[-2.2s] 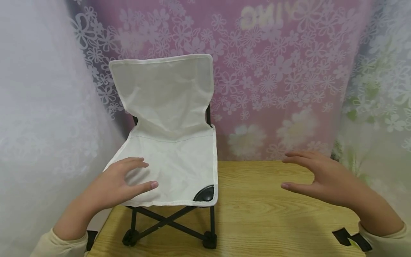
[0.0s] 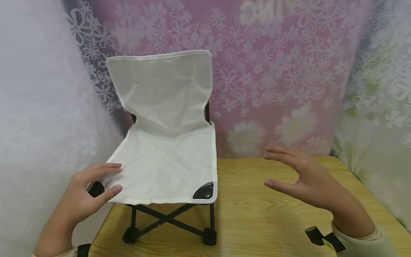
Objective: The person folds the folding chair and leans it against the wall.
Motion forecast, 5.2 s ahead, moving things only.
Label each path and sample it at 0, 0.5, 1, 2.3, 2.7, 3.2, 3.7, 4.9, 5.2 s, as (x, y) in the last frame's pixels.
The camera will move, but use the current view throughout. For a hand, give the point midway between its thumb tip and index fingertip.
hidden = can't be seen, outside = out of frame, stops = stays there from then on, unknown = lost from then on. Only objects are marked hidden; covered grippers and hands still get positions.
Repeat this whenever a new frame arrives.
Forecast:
right hand: (268, 169) (260, 170) (252, 172) (230, 175) (222, 179) (214, 186) (210, 188) (189, 190) (186, 192)

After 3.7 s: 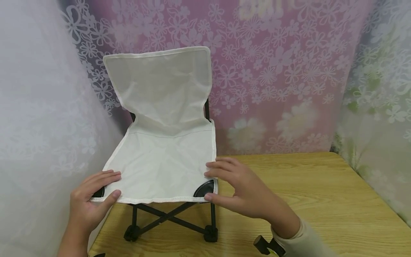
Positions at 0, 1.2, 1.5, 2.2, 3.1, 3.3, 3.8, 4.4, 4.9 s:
white folding chair: (168, 143) (168, 143) (168, 143) (168, 143) (171, 143) (171, 143) (174, 144) (179, 143) (181, 143)
left hand: (125, 183) (125, 184) (125, 183) (126, 184) (129, 186) (131, 186) (136, 187) (141, 187) (145, 187)
right hand: (210, 186) (189, 188) (186, 191) (186, 190) (192, 191) (194, 191) (199, 192) (205, 192) (208, 192)

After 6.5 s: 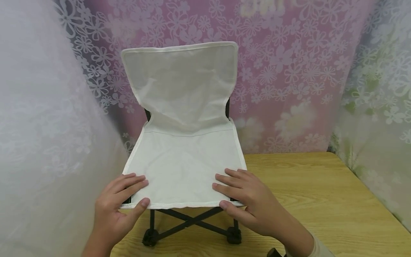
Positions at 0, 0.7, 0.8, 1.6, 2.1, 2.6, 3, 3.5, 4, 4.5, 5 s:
white folding chair: (189, 143) (192, 143) (193, 143) (197, 143) (199, 143) (202, 143) (205, 143) (208, 142) (211, 142) (213, 141) (217, 142)
left hand: (154, 190) (159, 192) (160, 192) (165, 191) (168, 191) (173, 191) (177, 191) (181, 190) unknown
right hand: (220, 194) (226, 194) (227, 194) (233, 194) (236, 193) (241, 193) (245, 192) (250, 191) (253, 190) (258, 190) (262, 191)

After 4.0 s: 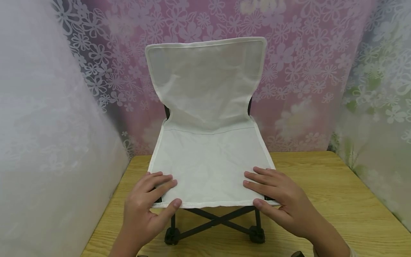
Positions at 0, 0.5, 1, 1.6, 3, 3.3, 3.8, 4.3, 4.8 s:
white folding chair: (210, 141) (213, 141) (216, 141) (220, 142) (226, 142) stops
right hand: (253, 191) (258, 191) (262, 191) (267, 191) (276, 191) stops

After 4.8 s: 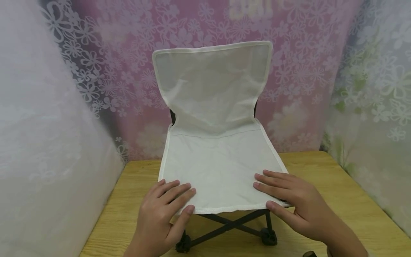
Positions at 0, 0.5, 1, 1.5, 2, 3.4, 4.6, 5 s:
left hand: (199, 197) (201, 197) (202, 196) (203, 196) (204, 196) (207, 195) (210, 193) (211, 191)
right hand: (264, 192) (263, 192) (261, 193) (261, 191) (260, 190) (259, 188) (257, 189) (255, 189)

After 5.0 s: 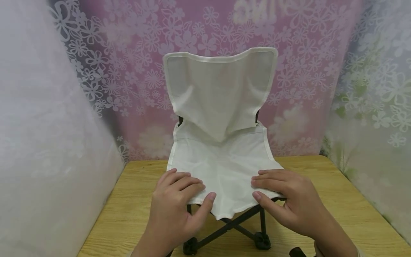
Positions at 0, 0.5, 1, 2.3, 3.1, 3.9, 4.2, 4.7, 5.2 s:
left hand: (213, 191) (218, 190) (222, 189) (231, 183) (238, 180) (234, 180) (225, 176) (224, 182) (221, 184)
right hand: (257, 190) (256, 190) (255, 188) (256, 181) (254, 177) (255, 175) (259, 175) (262, 176) (266, 179)

